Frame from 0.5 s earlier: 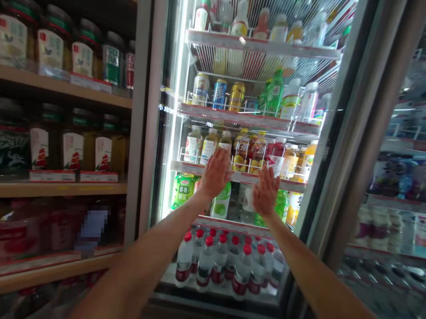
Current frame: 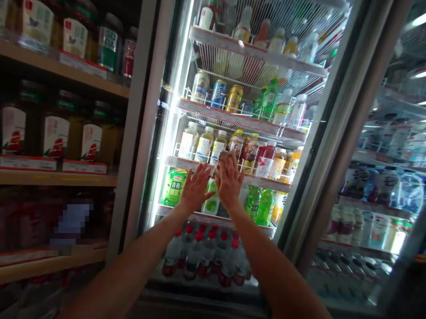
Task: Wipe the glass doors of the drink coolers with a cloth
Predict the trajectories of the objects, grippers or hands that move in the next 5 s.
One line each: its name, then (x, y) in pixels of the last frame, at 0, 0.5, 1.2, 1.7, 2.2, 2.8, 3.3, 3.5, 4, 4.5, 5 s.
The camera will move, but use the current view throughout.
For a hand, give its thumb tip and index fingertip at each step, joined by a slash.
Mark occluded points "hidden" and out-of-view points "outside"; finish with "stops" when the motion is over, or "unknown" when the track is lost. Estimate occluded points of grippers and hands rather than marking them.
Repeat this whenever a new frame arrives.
small crumpled whitish cloth: (225, 159) (242, 184) (245, 198) (238, 205) (243, 201) (256, 207) (251, 204) (279, 212) (282, 219) (281, 212) (261, 198)
left hand: (213, 190)/(210, 168) (217, 192)/(212, 172) (211, 214)/(213, 193) (213, 215)/(213, 197) (212, 217)/(213, 197) (212, 217)/(212, 198) (208, 220)/(210, 201) stops
right hand: (219, 175)/(221, 163) (239, 197)/(240, 184) (248, 213)/(246, 200) (238, 221)/(236, 207) (244, 217)/(244, 204) (249, 220)/(250, 206) (247, 218)/(247, 205) (268, 218)/(274, 206) (271, 225)/(277, 212) (266, 221)/(271, 209) (248, 208)/(251, 196)

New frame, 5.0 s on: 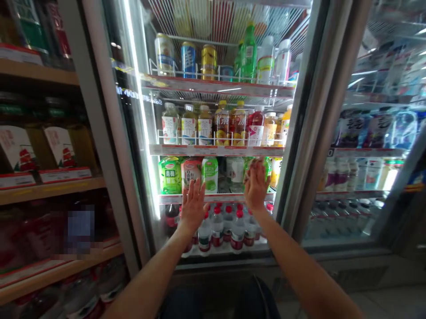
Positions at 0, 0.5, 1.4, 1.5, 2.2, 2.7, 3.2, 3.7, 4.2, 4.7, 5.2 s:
small crumpled whitish cloth: (254, 166) (210, 178) (178, 191) (176, 168) (136, 186) (180, 186) (213, 192) (229, 191) (247, 182) (266, 174) (283, 166)
left hand: (207, 201)/(205, 183) (181, 205)/(179, 188) (151, 219)/(153, 200) (148, 217)/(148, 199) (130, 214)/(131, 193) (150, 206)/(151, 187) (191, 206)/(193, 188) (208, 201)/(210, 184) (211, 200)/(213, 181) stops
right hand: (244, 179)/(244, 167) (214, 190)/(205, 180) (189, 201)/(175, 194) (183, 189)/(171, 179) (146, 201)/(131, 191) (190, 200)/(176, 191) (216, 202)/(208, 192) (231, 199)/(224, 189) (246, 194)/(242, 182) (262, 188)/(262, 175) (277, 180)/(279, 168)

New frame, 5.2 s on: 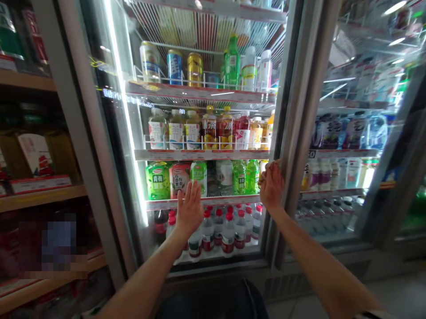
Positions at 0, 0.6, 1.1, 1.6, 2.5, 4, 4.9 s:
small crumpled whitish cloth: (269, 169) (271, 162) (241, 152) (229, 149) (215, 141) (135, 148) (117, 144)
left hand: (200, 205)/(201, 186) (198, 187)/(197, 169) (198, 179)/(193, 161) (195, 180)/(192, 161) (181, 173)/(174, 153) (126, 181)/(119, 162) (107, 171)/(99, 149)
right hand: (264, 183)/(265, 171) (265, 174)/(268, 161) (242, 167)/(240, 154) (234, 163)/(229, 151) (218, 159)/(212, 145) (149, 161)/(130, 150) (137, 153)/(112, 144)

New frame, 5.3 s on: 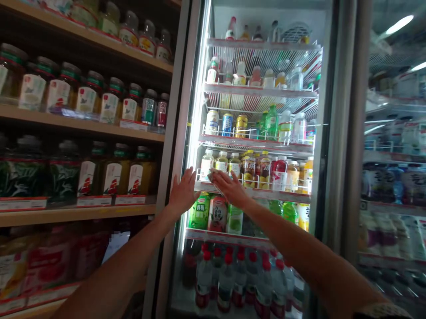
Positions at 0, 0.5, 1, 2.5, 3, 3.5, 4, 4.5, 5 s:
small crumpled whitish cloth: (213, 175) (244, 165) (284, 163) (245, 150) (223, 147) (203, 137) (191, 176) (242, 176) (267, 198)
left hand: (198, 190)/(195, 172) (218, 186)/(217, 169) (235, 185)/(232, 167) (209, 176)/(203, 160) (199, 180)/(195, 165) (185, 181)/(183, 164) (180, 179)/(177, 163) (212, 181)/(209, 164) (244, 209)/(244, 189)
right hand: (222, 183)/(211, 172) (249, 179)/(240, 169) (283, 178)/(277, 166) (249, 161)/(242, 151) (227, 159)/(219, 149) (209, 151)/(198, 142) (205, 180)/(190, 175) (250, 187)/(240, 179) (275, 209)/(264, 199)

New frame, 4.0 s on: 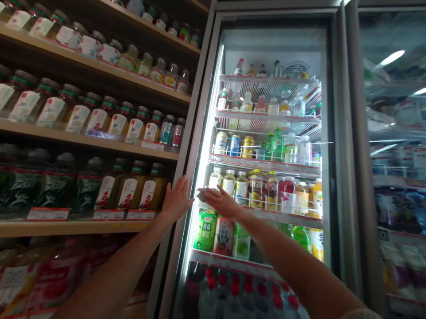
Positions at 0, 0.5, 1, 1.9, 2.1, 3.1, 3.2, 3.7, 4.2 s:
small crumpled whitish cloth: (202, 194) (251, 196) (277, 220) (315, 267) (330, 244) (282, 236) (274, 254) (259, 250) (249, 239)
left hand: (191, 197)/(189, 180) (222, 200)/(219, 182) (253, 231)/(253, 210) (260, 262)/(262, 239) (261, 264)/(261, 239) (259, 267)/(259, 243) (255, 264)/(255, 241) (243, 255)/(243, 233) (232, 255)/(232, 234)
right hand: (214, 199)/(201, 193) (259, 208)/(249, 200) (286, 233)/(274, 221) (318, 276)/(311, 255) (328, 261)/(326, 243) (286, 255)/(278, 239) (282, 266)/(270, 250) (267, 266)/(254, 251) (258, 255)/(246, 241)

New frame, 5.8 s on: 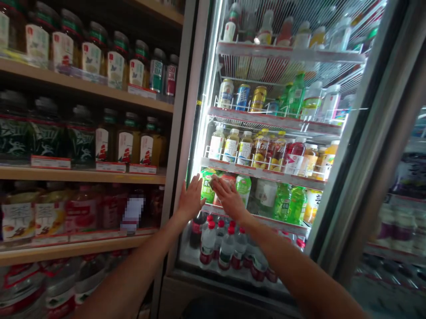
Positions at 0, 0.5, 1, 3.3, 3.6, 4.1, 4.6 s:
small crumpled whitish cloth: (214, 182) (211, 198) (226, 189) (254, 159) (222, 137) (222, 134) (212, 133)
left hand: (203, 196)/(203, 179) (200, 194)/(199, 178) (201, 194)/(200, 177) (258, 161)/(253, 149) (228, 142)/(227, 130) (228, 140)/(224, 127) (220, 138)/(215, 126)
right hand: (221, 194)/(211, 183) (219, 204)/(208, 195) (234, 196)/(222, 187) (262, 174)/(259, 156) (294, 167)/(296, 150) (286, 175)/(290, 161) (292, 170)/(297, 155)

